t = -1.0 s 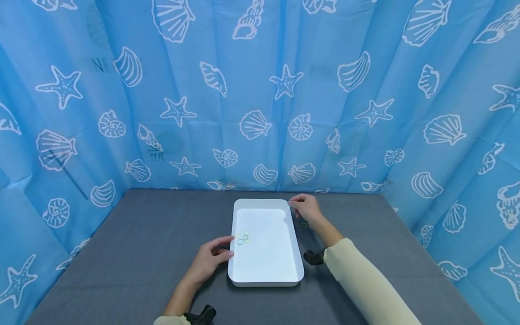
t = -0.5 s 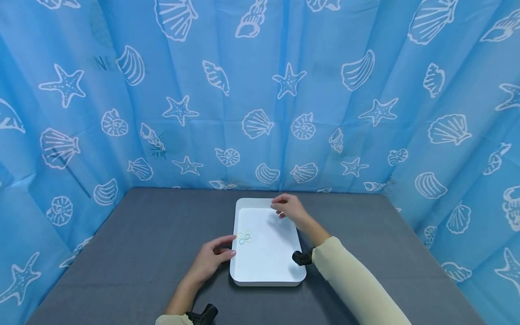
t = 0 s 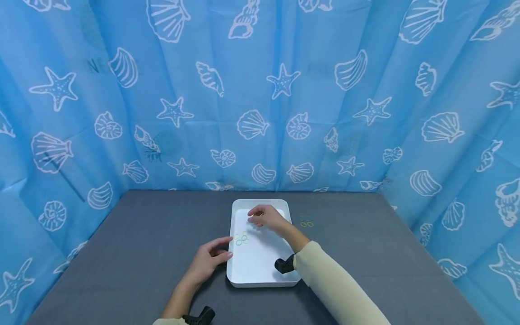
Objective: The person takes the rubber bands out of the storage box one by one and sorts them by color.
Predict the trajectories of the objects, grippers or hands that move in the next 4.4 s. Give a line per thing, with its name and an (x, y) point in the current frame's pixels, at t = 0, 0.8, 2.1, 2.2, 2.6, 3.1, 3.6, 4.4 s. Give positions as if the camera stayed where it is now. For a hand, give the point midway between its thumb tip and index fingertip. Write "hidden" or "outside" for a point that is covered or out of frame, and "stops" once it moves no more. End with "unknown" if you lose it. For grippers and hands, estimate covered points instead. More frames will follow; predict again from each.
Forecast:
yellow rubber band: (245, 234) (245, 234) (246, 234) (246, 233) (249, 228) (263, 218) (284, 215) (308, 223)
right hand: (254, 217) (249, 232) (252, 232) (252, 231) (255, 226) (267, 214) (289, 210) (313, 221)

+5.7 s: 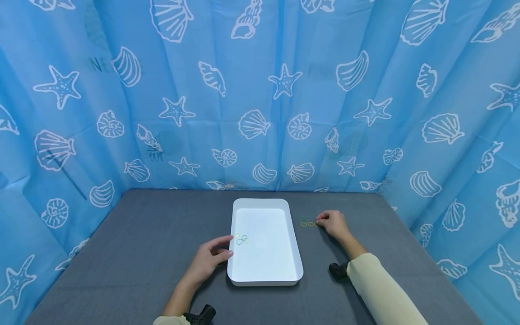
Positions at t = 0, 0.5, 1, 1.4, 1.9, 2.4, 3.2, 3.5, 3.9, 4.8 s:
right hand: (322, 220) (317, 215) (307, 209) (293, 205) (276, 207) (260, 220) (251, 237) stops

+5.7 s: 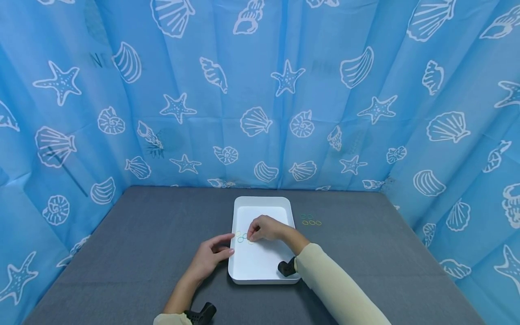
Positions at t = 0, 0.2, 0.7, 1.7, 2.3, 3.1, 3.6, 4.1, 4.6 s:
yellow rubber band: (249, 240) (249, 240) (251, 236) (280, 220) (301, 219) (321, 225) stops
right hand: (254, 238) (254, 238) (258, 232) (285, 217) (306, 215) (325, 222) (329, 221) stops

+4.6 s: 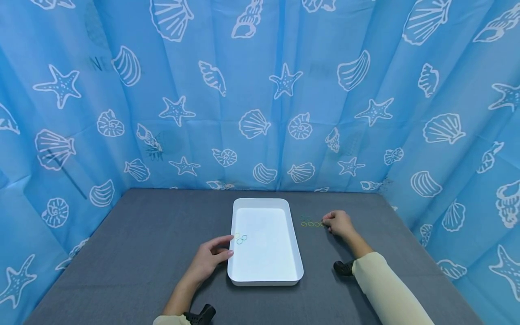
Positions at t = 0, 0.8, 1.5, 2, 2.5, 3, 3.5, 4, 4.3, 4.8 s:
right hand: (329, 221) (305, 202) (281, 204) (271, 210) (262, 216) (253, 224) (250, 235) (251, 238) (252, 238) (254, 235)

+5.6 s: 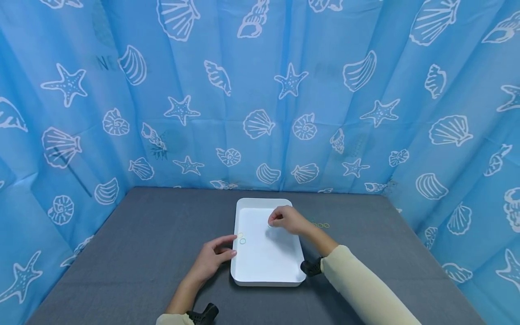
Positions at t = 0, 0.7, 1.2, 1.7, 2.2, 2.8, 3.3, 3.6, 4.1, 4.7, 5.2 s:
green rubber band: (271, 227) (296, 218) (307, 218) (315, 220) stops
right hand: (275, 223) (301, 214) (312, 216) (321, 218) (325, 218) (325, 216) (322, 204) (309, 195) (289, 195) (265, 210) (251, 221)

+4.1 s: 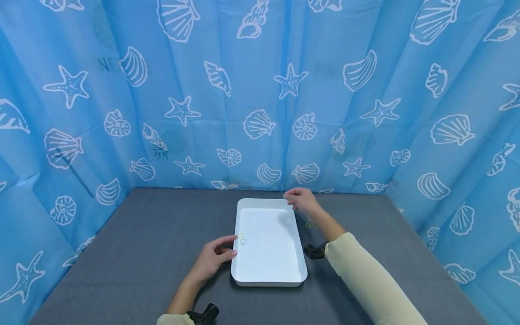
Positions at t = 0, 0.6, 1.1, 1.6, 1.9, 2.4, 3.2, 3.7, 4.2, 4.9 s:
yellow rubber band: (241, 236) (241, 236) (241, 236) (241, 236) (241, 236) (242, 237) (245, 238) (251, 233) (264, 223) (295, 217)
right hand: (289, 196) (266, 210) (252, 222) (248, 232) (247, 236) (248, 236) (248, 236) (255, 232) (269, 220) (299, 214)

